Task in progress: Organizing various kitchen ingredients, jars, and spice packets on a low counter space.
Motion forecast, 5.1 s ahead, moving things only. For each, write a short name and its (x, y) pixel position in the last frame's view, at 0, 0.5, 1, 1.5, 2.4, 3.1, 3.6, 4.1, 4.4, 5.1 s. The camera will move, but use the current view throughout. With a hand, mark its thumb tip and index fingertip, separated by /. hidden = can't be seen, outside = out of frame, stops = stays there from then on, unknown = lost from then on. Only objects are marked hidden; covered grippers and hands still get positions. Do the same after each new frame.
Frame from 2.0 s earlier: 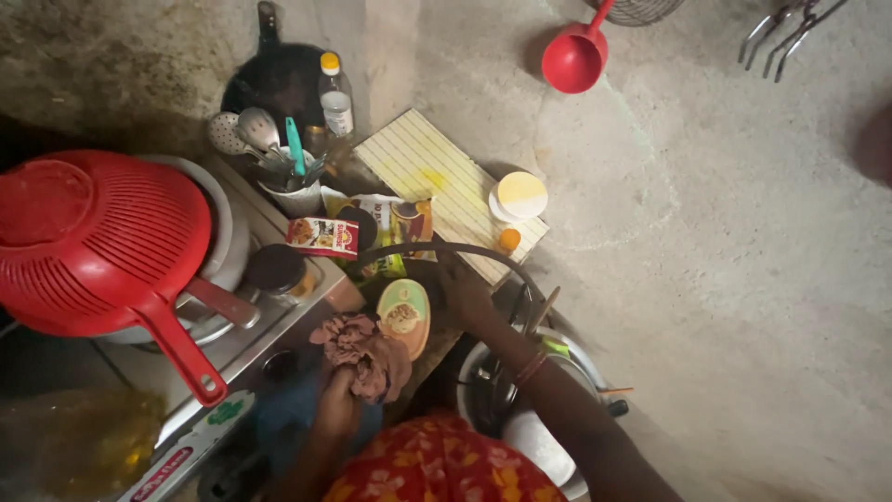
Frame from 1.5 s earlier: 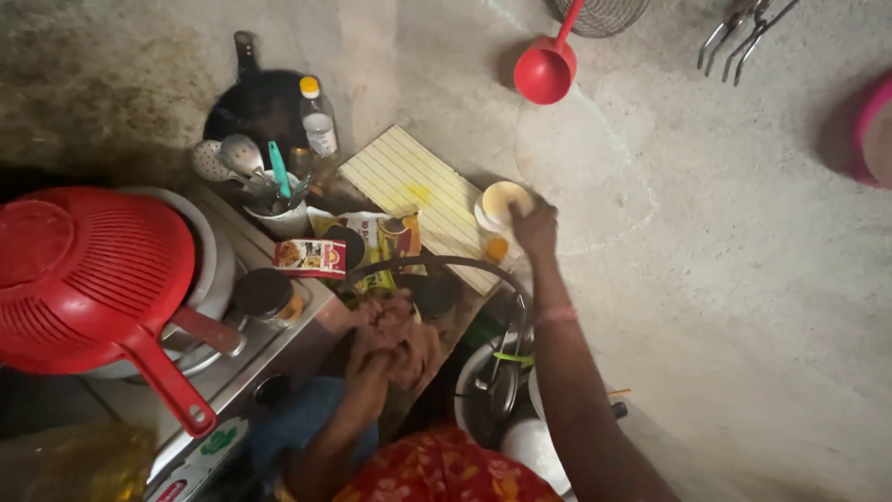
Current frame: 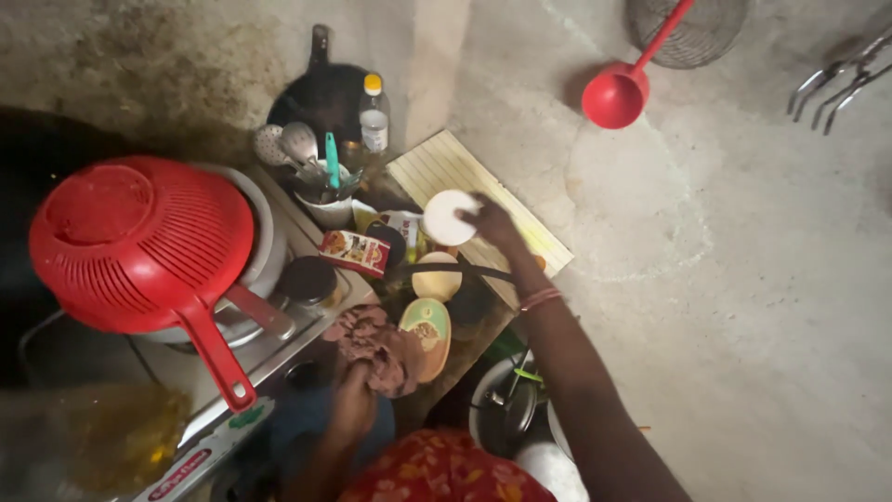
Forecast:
pinkish-brown cloth: (372, 349) (395, 307) (475, 210) (453, 200) (470, 193) (518, 237) (532, 243) (516, 247) (519, 268) (508, 239)
round white container: (450, 218) (412, 228) stops
small orange-capped bottle: (539, 262) (539, 262) (539, 262) (539, 262) (539, 262) (539, 262) (519, 250) (485, 237) (481, 238) (456, 241)
left hand: (368, 364)/(363, 336) (396, 338)/(401, 318) (461, 358)/(469, 342) (460, 229)/(454, 223) (471, 259)/(469, 257) (470, 261)/(468, 262) (519, 260)/(516, 238) (482, 243)/(478, 221) (479, 245)/(475, 224) (458, 251)/(452, 227)
right hand: (456, 214)/(471, 197) (405, 321)/(380, 276) (474, 209)/(466, 196) (460, 208)/(467, 201) (470, 188)/(464, 183) (516, 256)/(503, 233) (532, 261)/(514, 239) (516, 237)/(510, 236) (516, 280)/(511, 267) (518, 222)/(500, 214)

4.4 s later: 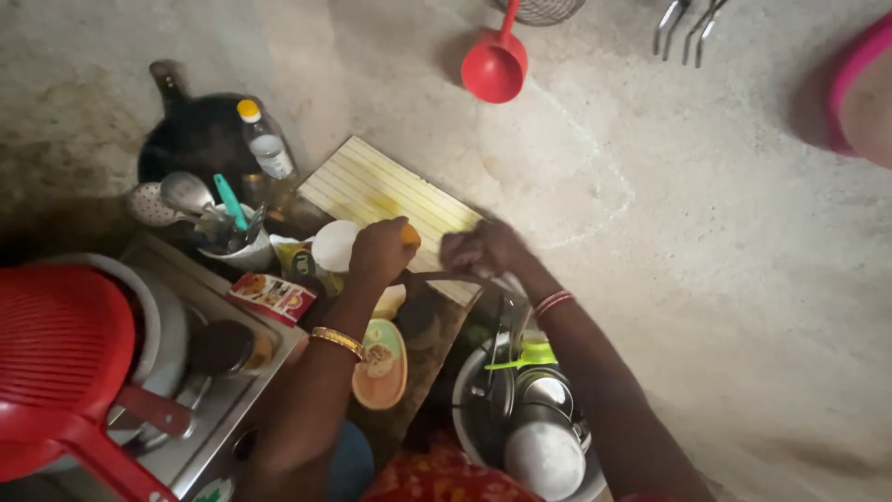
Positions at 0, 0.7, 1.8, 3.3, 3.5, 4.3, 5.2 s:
pinkish-brown cloth: (464, 251) (444, 226) (416, 238) (336, 161) (369, 178) (492, 227) (288, 407)
small orange-capped bottle: (408, 236) (381, 249) (371, 273) hidden hidden (388, 341) (388, 341)
left hand: (415, 240)/(406, 219) (390, 255)/(379, 231) (387, 286)/(367, 248) unknown
right hand: (464, 263)/(456, 252) (450, 206)/(430, 202) (419, 246)/(409, 239) (338, 172)/(330, 168) (390, 200)/(379, 182) (495, 222)/(488, 202) (290, 394)/(241, 377)

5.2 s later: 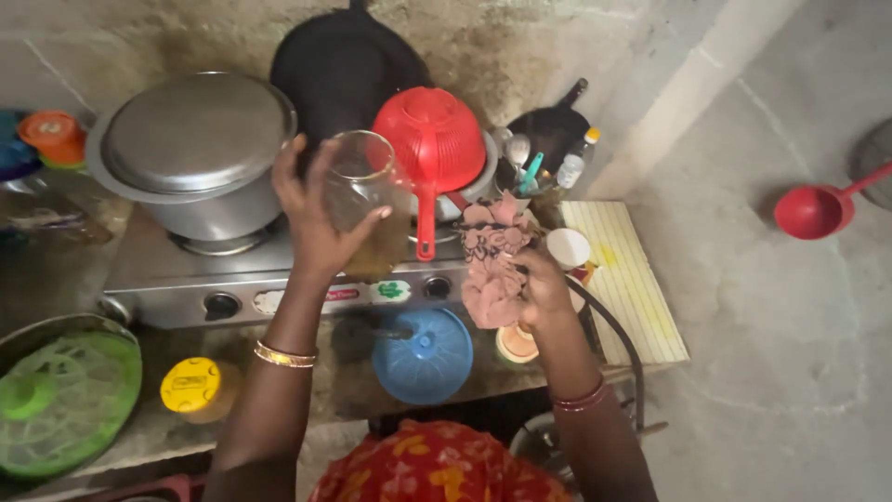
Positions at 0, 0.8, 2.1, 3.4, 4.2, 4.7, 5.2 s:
pinkish-brown cloth: (496, 259) (658, 347) (496, 300) (507, 318) (503, 328) (526, 292) (551, 289)
small black-lidded spice jar: hidden hidden (572, 322) (498, 187) (588, 219) (601, 222) (601, 222)
large clear jar of oil: (365, 202) (566, 247) (659, 264) stops
round translucent jar lid: hidden hidden hidden hidden hidden (555, 339) (606, 329)
left hand: (388, 209)/(321, 146) (566, 277)/(528, 249) (506, 297)/(513, 282) (511, 298)/(523, 296) (502, 307)/(511, 309) (520, 257)/(534, 270) (542, 270)/(557, 278)
right hand: (511, 250)/(491, 223) (714, 330)/(678, 313) (556, 334)/(586, 305) (486, 211)/(502, 161) (565, 224)/(588, 208) (550, 355)/(561, 341) (612, 347)/(614, 342)

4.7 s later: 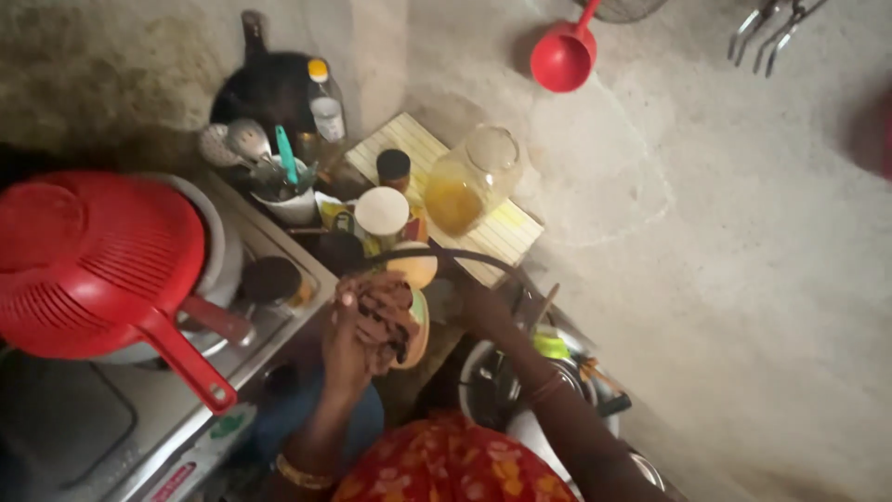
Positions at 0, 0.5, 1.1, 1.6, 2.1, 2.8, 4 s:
pinkish-brown cloth: (382, 318) (402, 294) (473, 283) (458, 269) (482, 230) (491, 192) (496, 202)
large clear jar of oil: (471, 181) (471, 181) (471, 181) (471, 181) (471, 181) (487, 172) (487, 177)
round translucent jar lid: (443, 298) (481, 275) hidden hidden (507, 136) (492, 129) (492, 142)
left hand: (348, 295)/(373, 286) (379, 289)/(400, 275) (494, 300)/(496, 266) (442, 260)/(443, 236) (484, 228)/(477, 200) (507, 189)/(464, 134) (512, 197)/(467, 145)
right hand: (449, 316)/(449, 294) (491, 281)/(490, 271) (492, 307)/(486, 292) (503, 288)/(498, 262) (532, 133)/(529, 120) (485, 166)/(481, 106) (489, 174)/(471, 133)

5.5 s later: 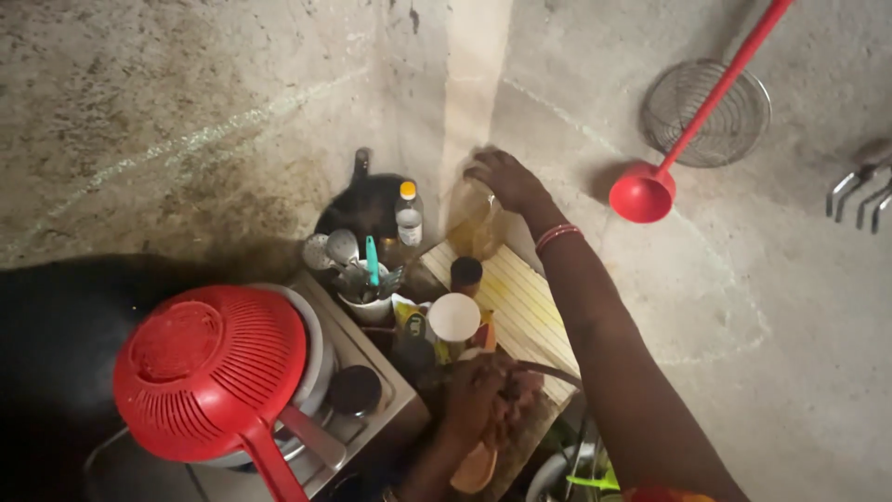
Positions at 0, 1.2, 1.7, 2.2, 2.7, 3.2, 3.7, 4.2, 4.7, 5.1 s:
pinkish-brown cloth: (513, 397) (512, 360) (482, 370) (428, 444) (490, 432) (568, 405) (512, 474) (542, 432) (526, 482) (553, 466)
round white container: (454, 317) (454, 317) (454, 317) (439, 330) (471, 364) (475, 389) (488, 409) (508, 438) (491, 418) (495, 438)
round translucent jar lid: (482, 170) (498, 188) stops
left hand: (499, 374)/(507, 368) (409, 475)/(392, 453) (438, 483)/(406, 426) (388, 415)/(418, 399) (457, 383)/(486, 380) (450, 391)/(458, 366) (453, 394)/(469, 365) (465, 399)/(497, 386) (469, 402)/(492, 376) (460, 418)/(493, 395)
right hand: (495, 187)/(465, 172) (522, 323)/(506, 327) (504, 342)/(485, 341) (447, 334)/(459, 306) (491, 374)/(501, 350) (580, 396)/(587, 384) (503, 486)/(489, 477) (530, 463)/(522, 444) outside/(507, 495) (552, 483)/(554, 465)

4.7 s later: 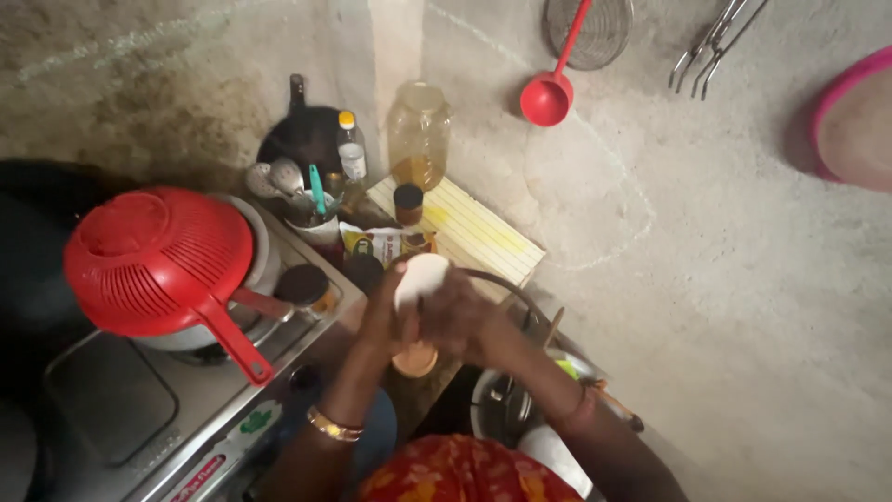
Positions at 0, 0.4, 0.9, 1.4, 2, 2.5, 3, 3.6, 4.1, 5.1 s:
pinkish-brown cloth: (446, 315) (468, 305) (474, 329) (479, 325) (504, 305) (517, 265) (479, 346) (468, 214) (497, 239) (487, 332)
round white container: (421, 283) (424, 295) (425, 316) (436, 349) (454, 307) (432, 319) (421, 343) (434, 273) (442, 269) (543, 251)
left hand: (401, 270)/(423, 255) (394, 281)/(422, 267) (403, 299)/(424, 290) (435, 307)/(443, 312) (427, 308)/(427, 282) (411, 305)/(420, 287) (389, 322)/(404, 312) (402, 276)/(412, 277) (421, 280)/(421, 262) (486, 261)/(477, 245)
right hand: (438, 341)/(430, 324) (468, 318)/(469, 304) (451, 354)/(457, 348) (460, 363)/(468, 332) (482, 312)/(489, 289) (504, 248)/(499, 253) (460, 328)/(461, 316) (454, 222)/(459, 210) (485, 250)/(481, 227) (469, 304)/(474, 297)

